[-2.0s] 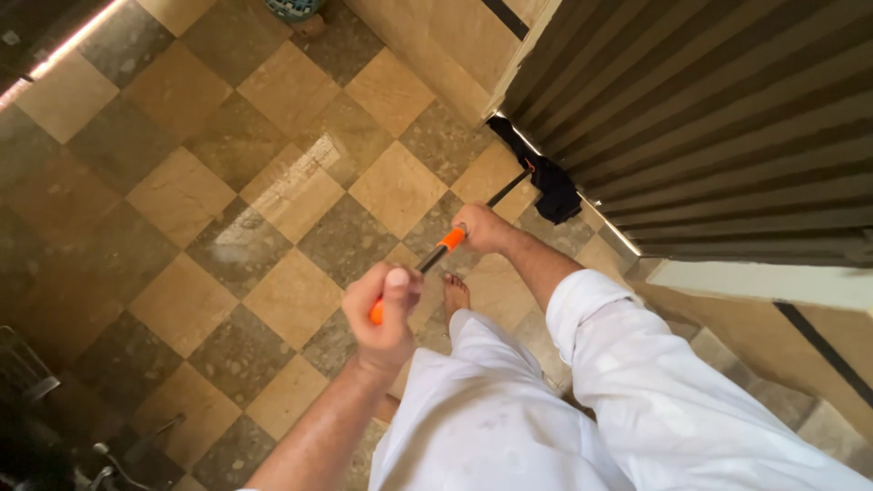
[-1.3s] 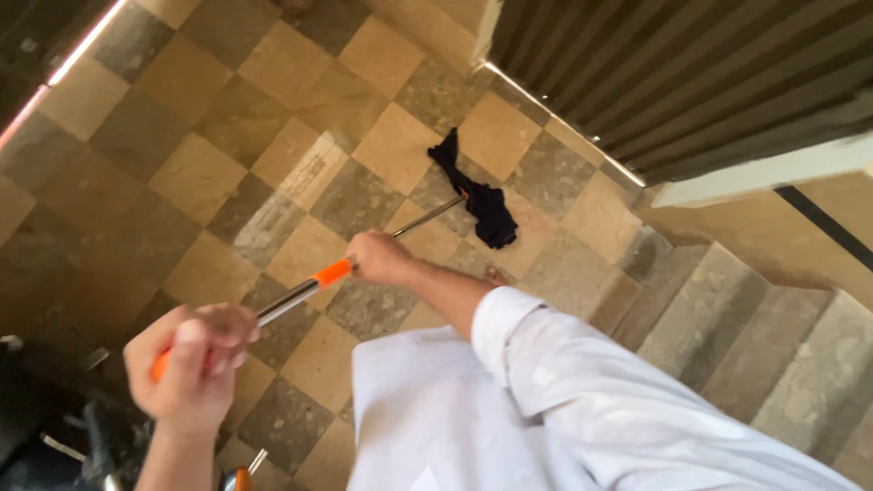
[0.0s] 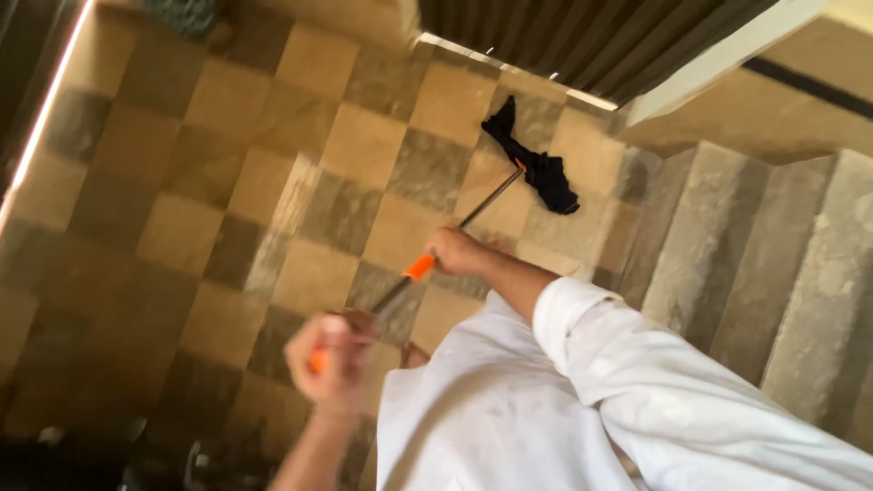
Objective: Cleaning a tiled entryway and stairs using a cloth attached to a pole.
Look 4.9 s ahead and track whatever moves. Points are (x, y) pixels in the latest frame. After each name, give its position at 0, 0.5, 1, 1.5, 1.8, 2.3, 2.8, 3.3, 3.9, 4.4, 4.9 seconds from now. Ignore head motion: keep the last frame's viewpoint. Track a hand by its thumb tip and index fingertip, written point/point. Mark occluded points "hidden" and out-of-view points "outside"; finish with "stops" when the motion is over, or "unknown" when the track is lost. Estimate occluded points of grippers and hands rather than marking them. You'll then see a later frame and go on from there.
orange-handled metal mop with black cloth: (420, 267) (329, 336) (459, 260) (493, 243) (454, 243) (538, 206) (604, 279) (681, 257) (545, 214) (549, 245) (583, 328)
left hand: (334, 327)/(352, 340) (151, 445)/(200, 458) (405, 322)/(405, 333) (464, 292)/(465, 306) (386, 255)/(384, 280) (550, 131)/(527, 157) (674, 282)/(642, 260) (799, 207)/(749, 217) (563, 156)/(528, 188) (556, 274)/(536, 263) (589, 422)/(562, 380)
right hand: (435, 267)/(434, 265) (356, 317)/(357, 315) (467, 259)/(466, 253) (495, 244)/(497, 242) (453, 246)/(461, 248) (524, 216)/(523, 214) (546, 277)/(556, 272) (636, 266)/(640, 256) (526, 230)/(527, 220) (532, 245)/(532, 241) (569, 300)/(563, 317)

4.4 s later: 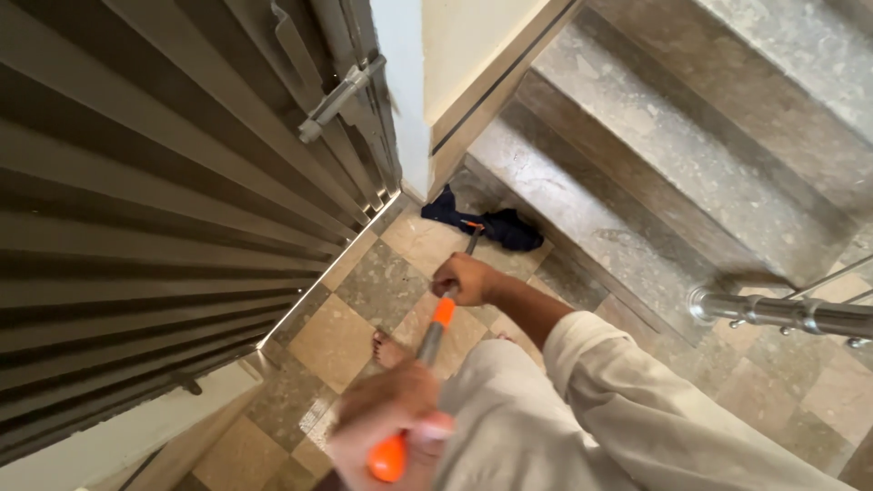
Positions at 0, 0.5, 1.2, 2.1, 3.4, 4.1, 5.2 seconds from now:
orange-handled metal mop with black cloth: (445, 312) (536, 303) (406, 390) outside outside outside outside
left hand: (452, 411)/(438, 415) (614, 433)/(565, 435) outside outside outside outside outside
right hand: (449, 294)/(445, 293) (512, 274)/(528, 283) (428, 357)/(419, 355) outside outside outside outside

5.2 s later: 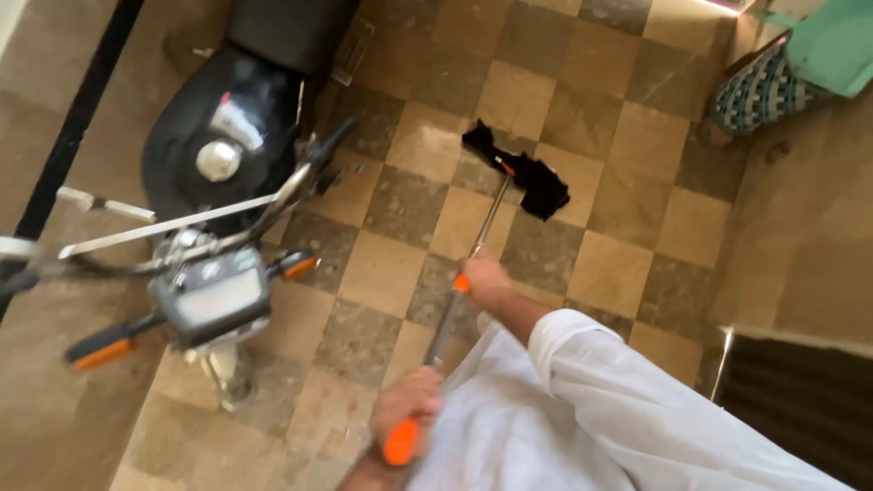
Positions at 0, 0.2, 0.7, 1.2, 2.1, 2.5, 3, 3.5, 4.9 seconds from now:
orange-handled metal mop with black cloth: (462, 282) (532, 201) (505, 209) (321, 442) (382, 152) (359, 329) outside (299, 430) outside
left hand: (432, 403)/(432, 410) (551, 282)/(537, 293) (498, 288)/(496, 289) outside (387, 216)/(389, 218) (355, 473)/(356, 461) outside outside outside
right hand: (458, 281)/(462, 274) (510, 216)/(523, 202) (476, 231)/(490, 228) outside/(327, 485) (394, 192)/(396, 186) (375, 357)/(383, 354) outside (299, 480)/(305, 474) outside

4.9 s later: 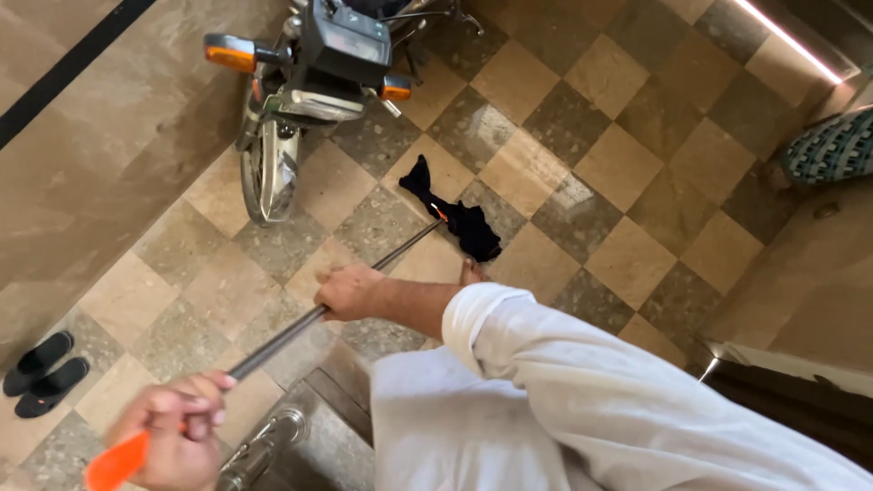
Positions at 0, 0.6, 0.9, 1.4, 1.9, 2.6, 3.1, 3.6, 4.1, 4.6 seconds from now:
orange-handled metal mop with black cloth: (381, 265) (485, 152) (617, 164) (512, 197) (401, 190) (604, 304) (462, 226) (423, 150) (510, 279) (465, 290)
left hand: (164, 404)/(196, 416) (423, 122)/(428, 129) (615, 161)/(611, 172) (481, 193)/(486, 200) (304, 138)/(298, 168) (593, 288)/(591, 289) (415, 177)/(421, 185) (353, 23)/(332, 50) (482, 230)/(476, 236) (419, 261)/(409, 263)
right hand: (323, 325)/(329, 310) (463, 164)/(465, 174) (592, 182)/(595, 180) (506, 212)/(513, 215) (408, 209)/(411, 209) (596, 301)/(595, 310) (456, 235)/(459, 244) (419, 160)/(419, 161) (503, 289)/(510, 298) (462, 294)/(465, 304)

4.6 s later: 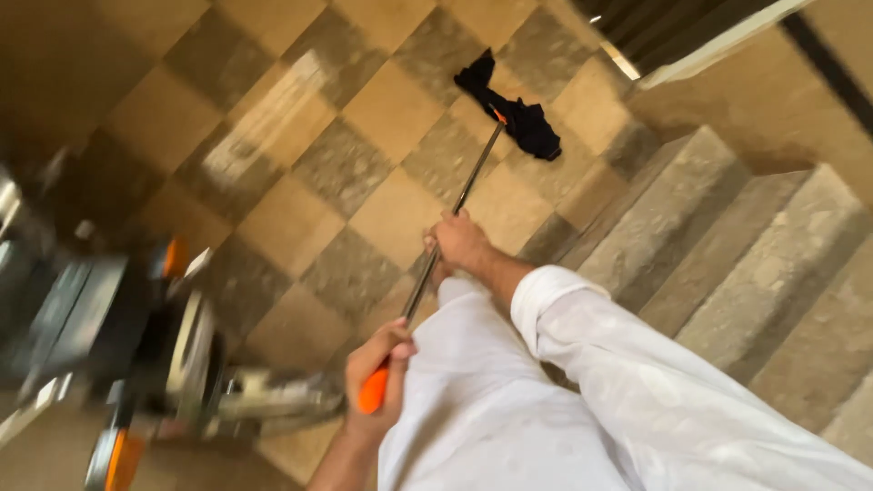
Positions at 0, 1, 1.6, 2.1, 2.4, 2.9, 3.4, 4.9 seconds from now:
orange-handled metal mop with black cloth: (432, 259) (344, 342) (344, 279) outside outside (288, 409) (279, 405) (335, 322)
left hand: (405, 341)/(407, 351) (355, 457)/(359, 458) (353, 373)/(355, 377) outside outside outside outside (314, 486)/outside
right hand: (435, 248)/(445, 243) (352, 320)/(358, 310) (360, 257)/(361, 254) outside/(348, 487) outside (306, 358)/(300, 348) (301, 349)/(297, 340) (358, 306)/(346, 300)

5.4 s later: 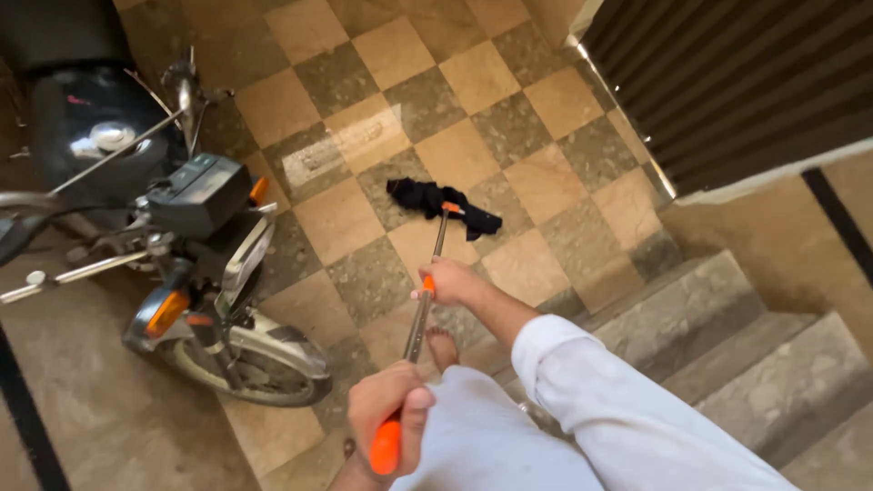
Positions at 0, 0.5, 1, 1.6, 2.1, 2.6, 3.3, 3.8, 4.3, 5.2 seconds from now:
orange-handled metal mop with black cloth: (428, 284) (309, 444) (257, 464) (413, 308) (571, 253) (395, 361) (363, 372) (511, 266) (715, 141) (808, 191)
left hand: (433, 392)/(427, 403) outside outside (325, 338)/(338, 342) (571, 281)/(565, 281) (324, 422)/(333, 418) (225, 368)/(213, 389) unknown
right hand: (412, 296)/(428, 284) (324, 424)/(338, 409) (268, 463)/(282, 441) (413, 302)/(425, 303) (549, 257)/(563, 247) (394, 346)/(412, 344) (354, 343)/(363, 343) (508, 248)/(505, 269) (674, 162)/(656, 179) (751, 231)/(721, 241)

